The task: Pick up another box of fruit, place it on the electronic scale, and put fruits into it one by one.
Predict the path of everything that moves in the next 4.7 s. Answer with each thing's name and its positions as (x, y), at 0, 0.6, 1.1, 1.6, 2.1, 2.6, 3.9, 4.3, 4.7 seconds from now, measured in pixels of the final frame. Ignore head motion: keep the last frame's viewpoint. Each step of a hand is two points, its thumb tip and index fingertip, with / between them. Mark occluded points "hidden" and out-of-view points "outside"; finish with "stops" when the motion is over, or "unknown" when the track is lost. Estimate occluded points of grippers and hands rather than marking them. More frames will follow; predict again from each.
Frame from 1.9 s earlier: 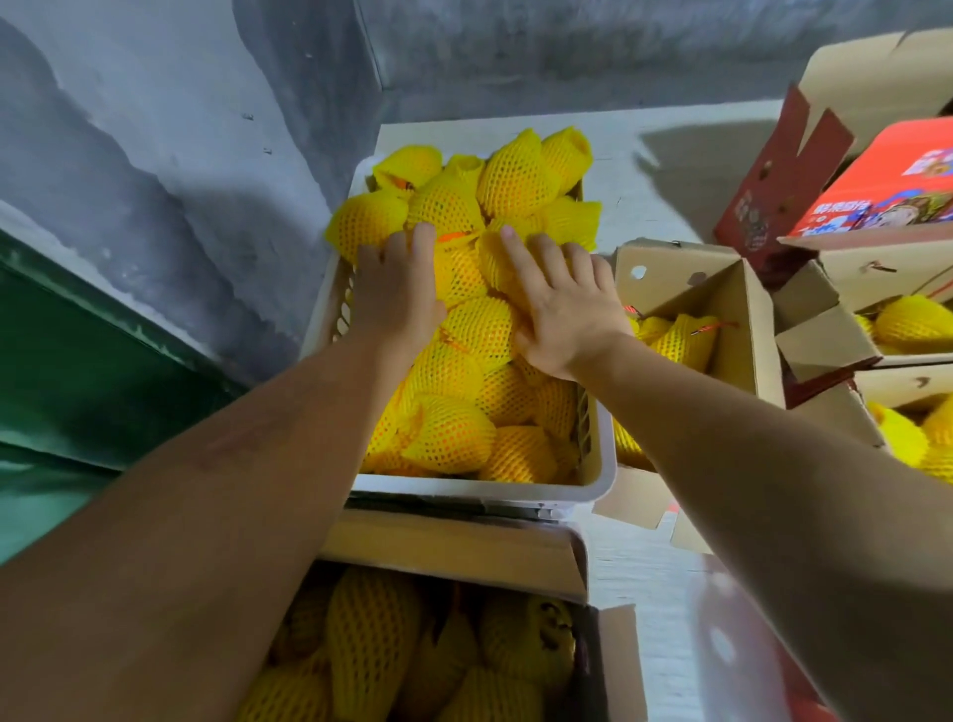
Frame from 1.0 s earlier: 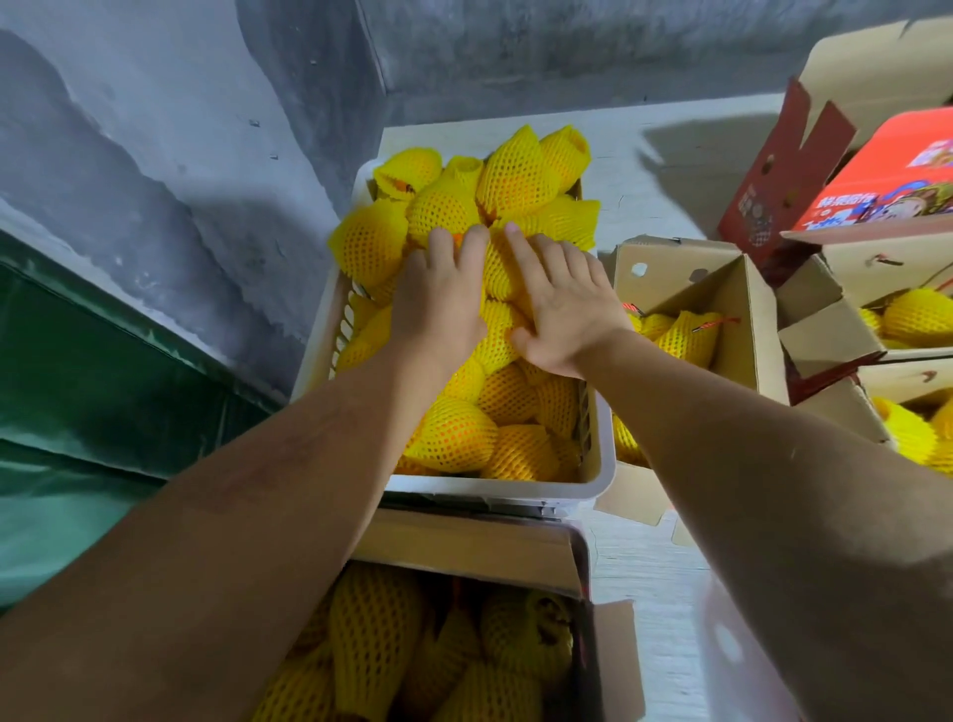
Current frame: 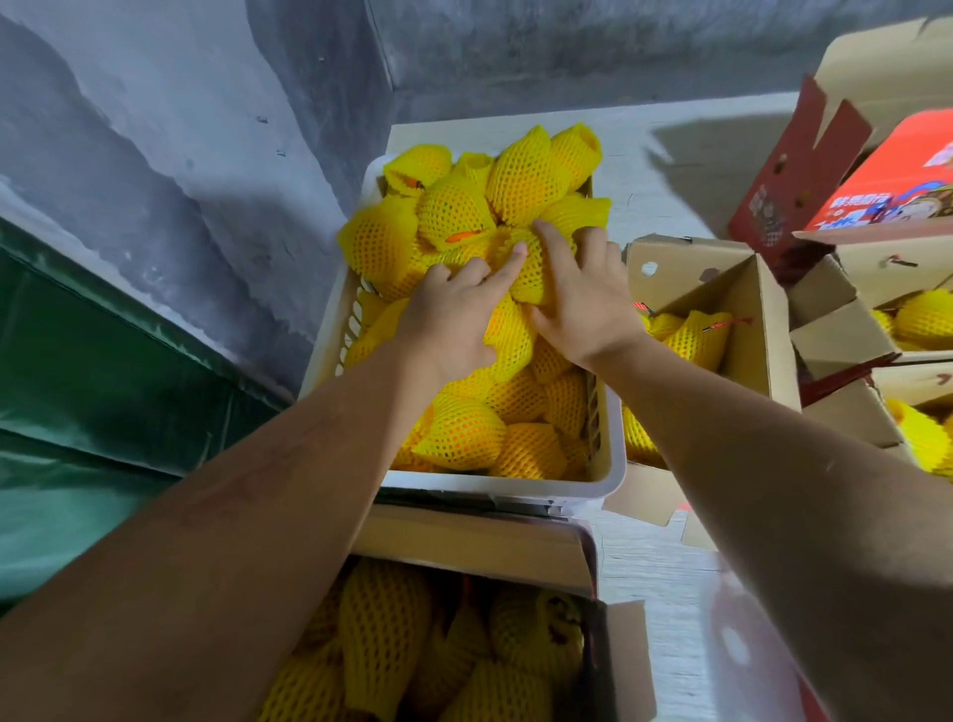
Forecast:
orange fruit in yellow foam net: (500, 336) (446, 461) outside outside outside outside (262, 620) (269, 608) (269, 608)
orange fruit in yellow foam net: (527, 265) (533, 322) outside outside outside (463, 673) stops
left hand: (489, 351)/(514, 243) (504, 485)/(473, 283) outside outside outside outside outside outside outside
right hand: (528, 309)/(548, 221) (499, 385)/(539, 286) outside outside outside outside outside outside outside

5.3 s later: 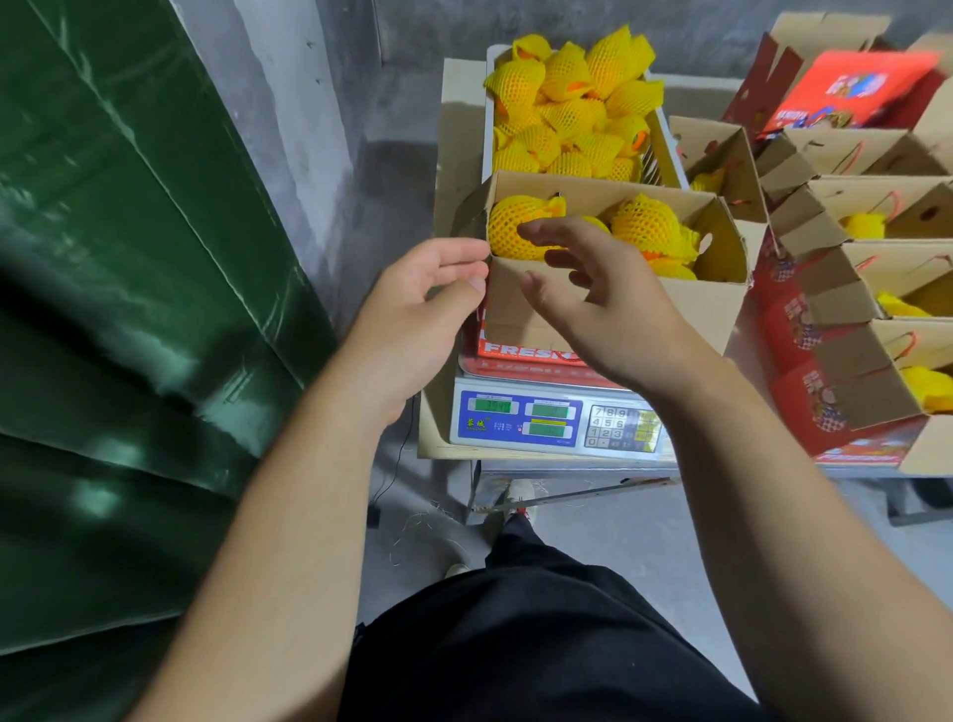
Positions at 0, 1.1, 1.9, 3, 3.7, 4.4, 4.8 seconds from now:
open cardboard fruit box: (610, 272) (610, 272) (610, 272) (610, 272) (610, 272) (593, 276) (582, 287)
orange fruit in yellow foam net: (627, 134) (630, 123) (648, 118) (636, 257) stops
left hand: (475, 270)/(492, 236) (561, 146)/(574, 139) (577, 122)/(591, 104) (495, 286)/(518, 263) (513, 307)/(535, 287) (502, 251)/(453, 203) (504, 233)/(534, 209)
right hand: (526, 273)/(526, 229) (646, 137)/(655, 105) (644, 133)/(671, 90) (627, 307)/(629, 262) (662, 319)/(660, 275) (707, 264)/(719, 243) (723, 279)/(706, 278)

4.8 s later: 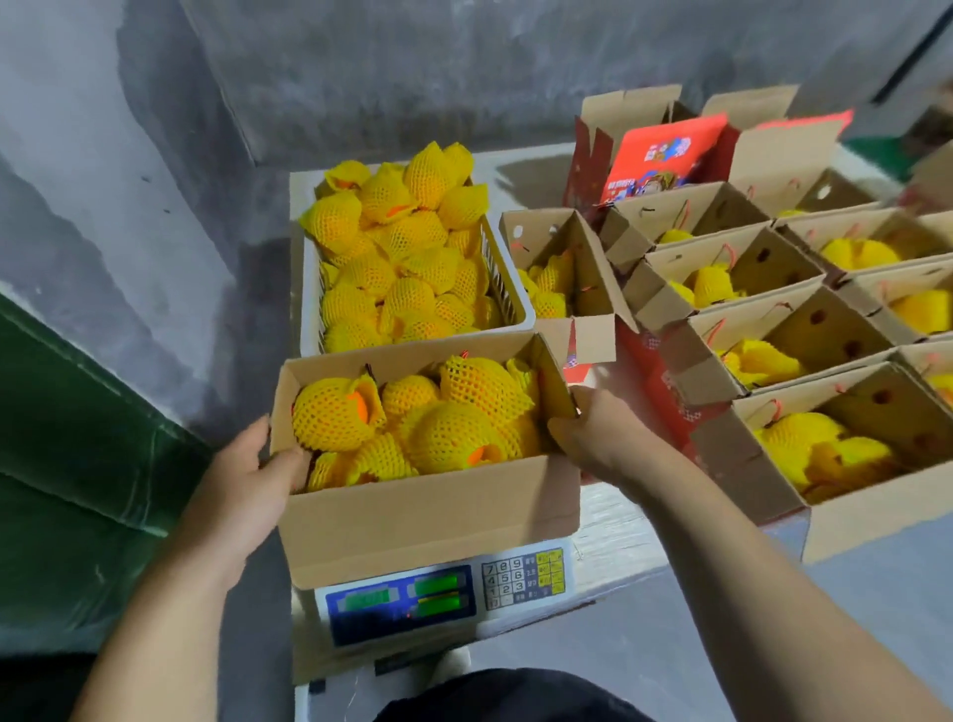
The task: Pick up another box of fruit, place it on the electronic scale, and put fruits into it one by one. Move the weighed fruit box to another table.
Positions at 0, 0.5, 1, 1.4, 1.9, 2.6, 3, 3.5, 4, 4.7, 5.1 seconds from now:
open cardboard fruit box: (424, 454) (445, 452) (739, 461) outside outside outside outside outside outside outside outside
left hand: (300, 440)/(323, 412) (309, 452)/(343, 439) (603, 424)/(619, 394) outside outside outside outside outside outside outside outside
right hand: (562, 425)/(548, 424) (604, 423)/(600, 429) outside outside outside outside outside outside outside outside outside

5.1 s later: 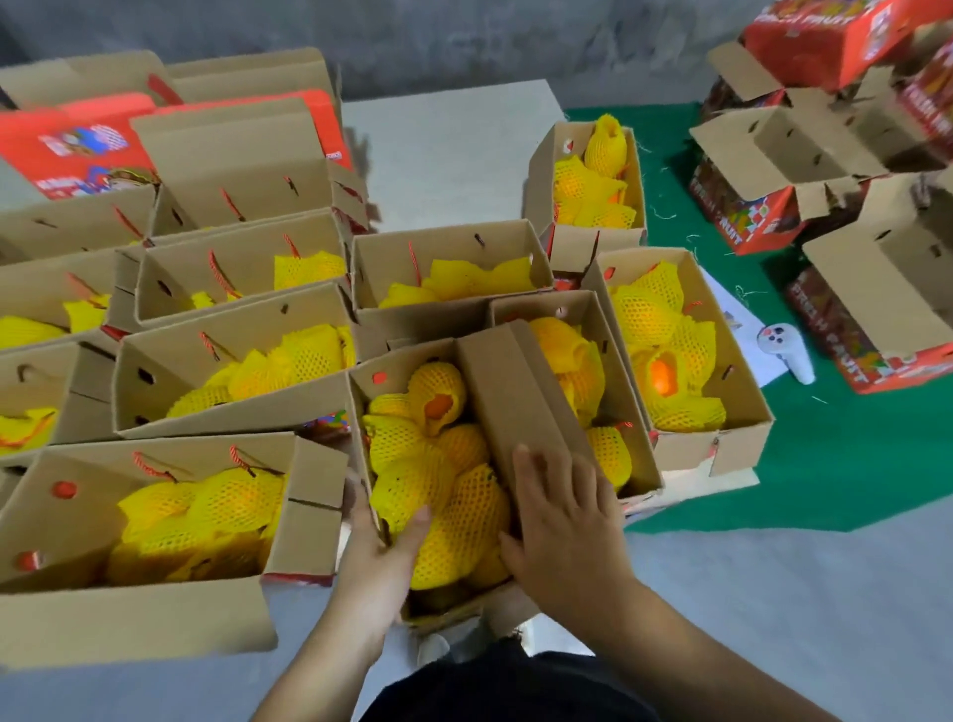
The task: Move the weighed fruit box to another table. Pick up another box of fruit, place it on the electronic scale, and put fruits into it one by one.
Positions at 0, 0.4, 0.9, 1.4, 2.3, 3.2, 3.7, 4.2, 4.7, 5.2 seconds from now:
open cardboard fruit box: (454, 476) (403, 508) (416, 536) (693, 248) (794, 246) (732, 227) stops
open cardboard fruit box: (451, 277) (451, 277) (451, 277) (451, 277) (451, 277) (451, 277) (447, 282) (445, 261) (405, 156) (293, 234)
left hand: (421, 490)/(370, 478) (337, 563)/(342, 560) (321, 585)/(358, 539) (603, 271)/(610, 283) (795, 275)/(752, 277) (451, 276)/(444, 257) (364, 299)/(348, 284) (356, 314)/(340, 254) (253, 183)/(262, 119) (55, 267)/(81, 201)
right hand: (510, 543)/(531, 473) (442, 555)/(473, 468) (495, 521)/(492, 561) (784, 246)/(776, 284) (921, 239)/(902, 225) (494, 288)/(488, 256) (539, 274)/(545, 251) (541, 217)/(532, 213) (566, 67)/(541, 44) (481, 131)/(473, 103)

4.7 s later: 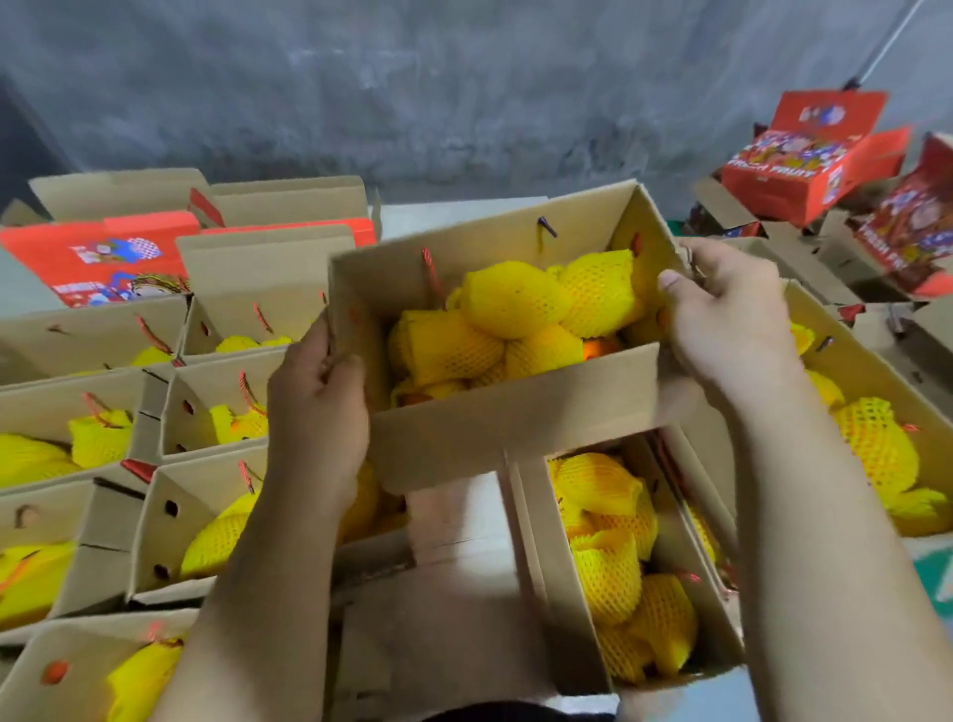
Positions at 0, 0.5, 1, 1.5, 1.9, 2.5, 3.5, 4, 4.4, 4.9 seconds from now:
open cardboard fruit box: (506, 339) (426, 432) outside outside outside outside outside stops
left hand: (351, 358)/(372, 304) (177, 496)/(231, 437) outside unknown
right hand: (664, 274)/(640, 252) (609, 345)/(591, 311) (308, 513)/(289, 523) outside outside outside outside unknown

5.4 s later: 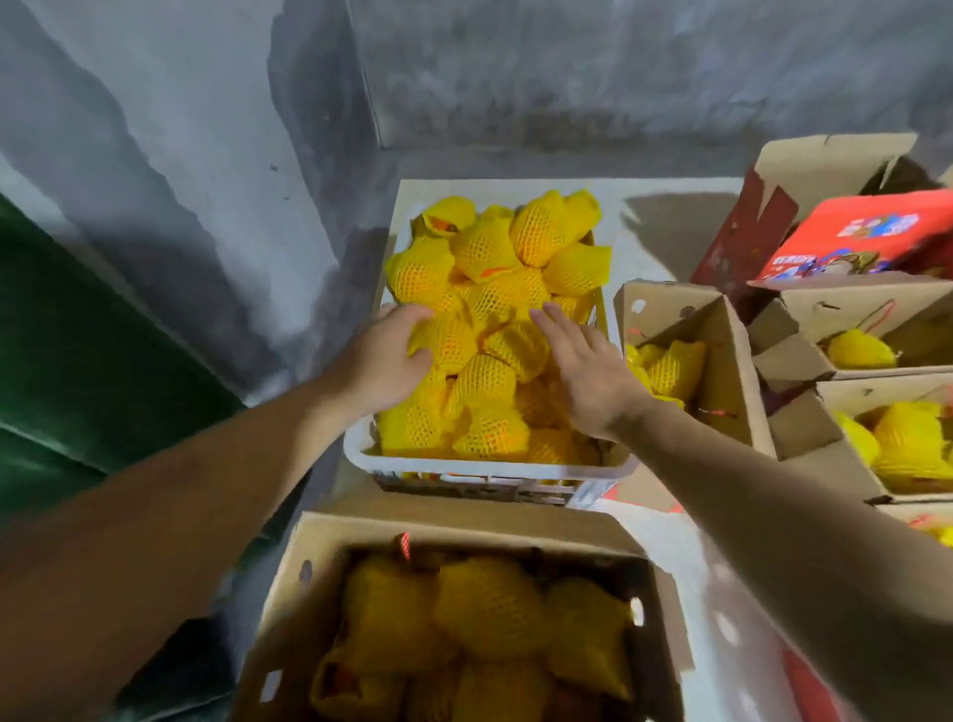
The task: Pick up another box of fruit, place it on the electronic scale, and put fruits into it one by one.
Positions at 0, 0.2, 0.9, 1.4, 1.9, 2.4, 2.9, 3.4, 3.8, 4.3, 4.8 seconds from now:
orange fruit in yellow foam net: (420, 269) (435, 259) (433, 274) (434, 300) (406, 454) (369, 692) (359, 691) (349, 690) stops
orange fruit in yellow foam net: (517, 347) (517, 347) (529, 359) (533, 358) (539, 448) (519, 708) outside outside outside stops
left hand: (423, 352)/(429, 316) (434, 287)/(424, 222) (457, 309)/(422, 237) (455, 264)/(432, 287) (379, 451)/(430, 438) outside/(288, 565) outside outside outside outside (391, 534)/(417, 511)
right hand: (559, 385)/(540, 310) (547, 405)/(522, 326) (553, 391)/(529, 333) (536, 392)/(545, 331) (535, 481)/(542, 405) outside/(540, 699) outside outside outside outside (500, 549)/(499, 496)

